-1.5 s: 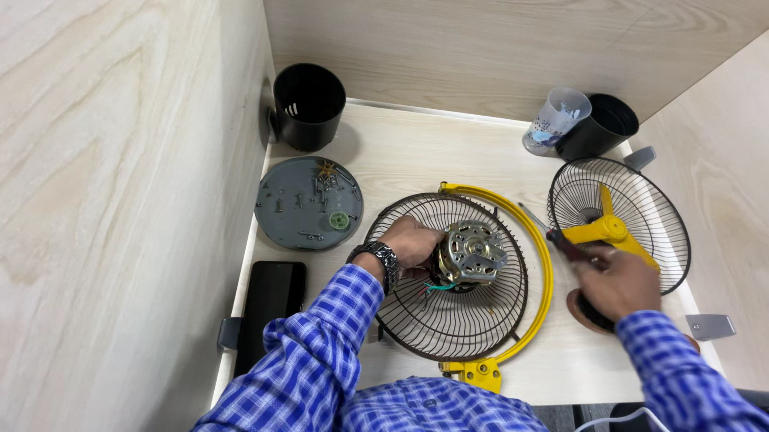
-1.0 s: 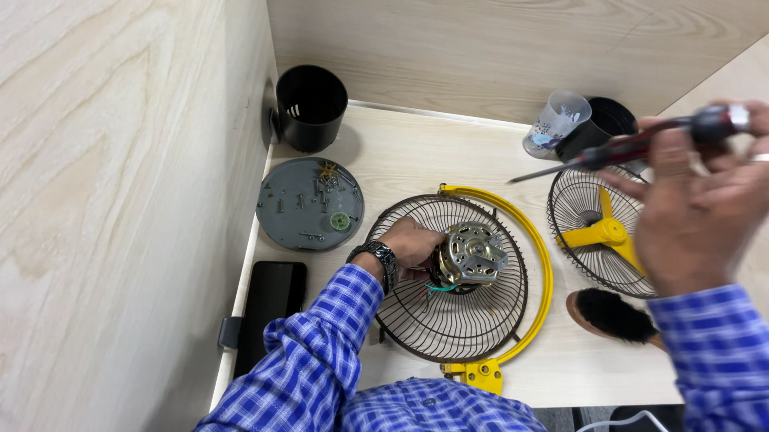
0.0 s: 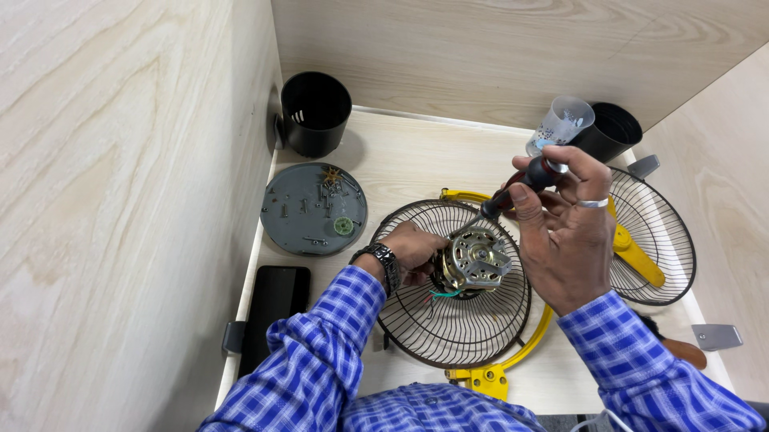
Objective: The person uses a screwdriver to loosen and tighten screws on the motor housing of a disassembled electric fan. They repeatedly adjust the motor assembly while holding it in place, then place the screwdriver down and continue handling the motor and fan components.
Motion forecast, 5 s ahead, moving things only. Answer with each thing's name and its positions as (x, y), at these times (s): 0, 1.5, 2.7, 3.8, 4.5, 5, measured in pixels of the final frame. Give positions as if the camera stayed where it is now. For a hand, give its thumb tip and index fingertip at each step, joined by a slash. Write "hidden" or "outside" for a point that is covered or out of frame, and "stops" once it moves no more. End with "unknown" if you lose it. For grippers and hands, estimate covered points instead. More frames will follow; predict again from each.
right hand: (514, 188)/(550, 149) (509, 189)/(559, 157) (501, 179)/(555, 154) (507, 190)/(565, 160) (508, 183)/(551, 159) (506, 180)/(556, 154)

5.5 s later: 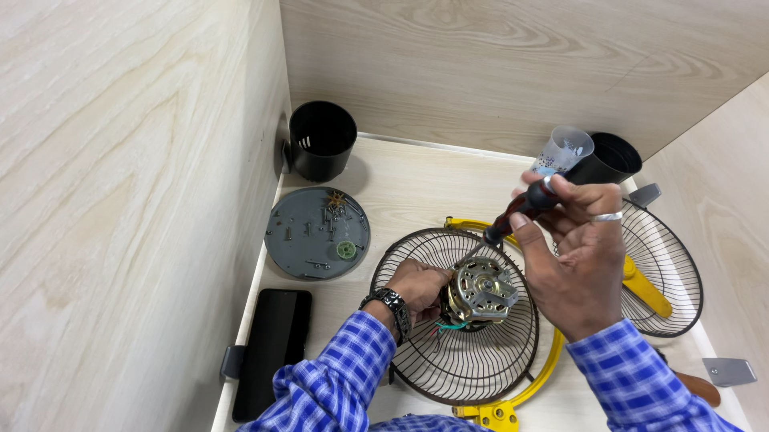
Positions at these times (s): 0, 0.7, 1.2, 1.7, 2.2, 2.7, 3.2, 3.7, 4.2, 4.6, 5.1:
right hand: (514, 219)/(554, 191) (502, 220)/(551, 194) (507, 222)/(549, 192) (507, 217)/(558, 186) (504, 222)/(551, 185) (512, 221)/(554, 191) (506, 211)/(556, 191) (513, 213)/(554, 196) (500, 222)/(543, 200) (496, 219)/(538, 192) (508, 221)/(558, 193)

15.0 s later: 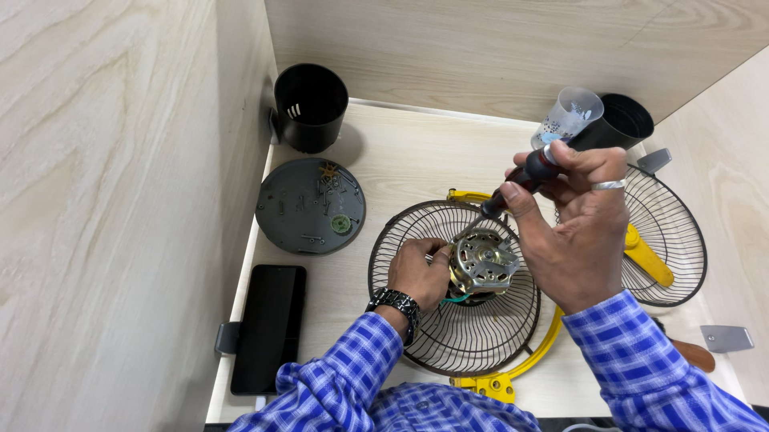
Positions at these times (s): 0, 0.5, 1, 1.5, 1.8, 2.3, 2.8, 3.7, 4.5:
red and black screwdriver: (500, 200) (498, 201) (492, 194) (491, 194) (514, 192) (618, 263) (631, 288) (608, 270) (615, 300)
left hand: (446, 250)/(444, 251) (446, 252)/(444, 248) (447, 254)/(445, 251) (447, 255)/(445, 253) (444, 253)/(443, 247) (448, 264)/(444, 257) (355, 234)/(352, 231) (329, 238)/(334, 223) (409, 206)/(398, 195)
right hand: (507, 186)/(555, 156) (496, 188)/(550, 154) (495, 185)/(540, 147) (492, 181)/(536, 145) (526, 166)/(586, 138) (671, 237)/(706, 238) (672, 249)/(687, 250) (633, 232)/(644, 226) (643, 261)/(647, 256)

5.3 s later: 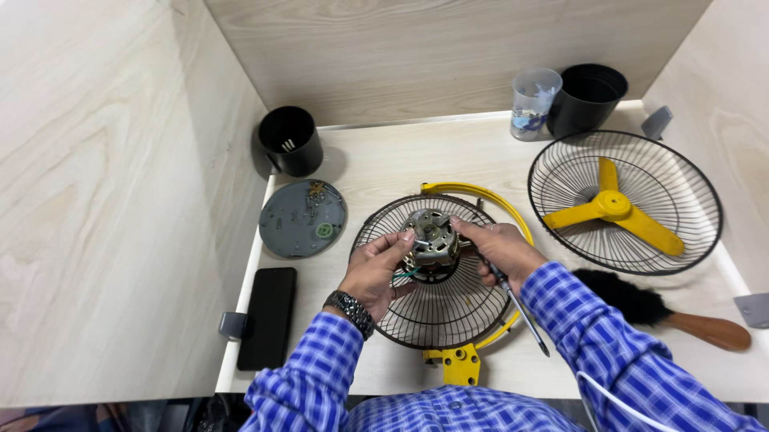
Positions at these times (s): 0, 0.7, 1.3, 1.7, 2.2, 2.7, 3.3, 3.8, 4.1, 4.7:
red and black screwdriver: (503, 283) (498, 287) (518, 296) (517, 295) (498, 284) (485, 280) (477, 270) (465, 281) (468, 283) (461, 286)
fan motor with wire grille and yellow bracket: (431, 256) (417, 240) (415, 238) (415, 238) (415, 238) (412, 241) stops
small metal screw: hidden hidden (407, 219) (420, 239) (384, 241) hidden hidden hidden hidden hidden
left hand: (411, 235)/(412, 242) (395, 199)/(399, 205) (404, 221)/(401, 212) (415, 244)/(414, 238) (379, 246)/(378, 243) (403, 257)/(405, 260) (409, 256)/(408, 260) (410, 256)/(411, 257) (411, 255)/(416, 256) (384, 252)/(379, 224)
right hand: (453, 222)/(465, 247) (448, 232)/(450, 247) (477, 245)/(486, 257) (478, 244)/(488, 256) (448, 244)/(462, 237) (436, 227)/(441, 238) (433, 230)/(437, 235) (428, 232)/(441, 236) (430, 233)/(445, 237) (426, 236)/(438, 243)

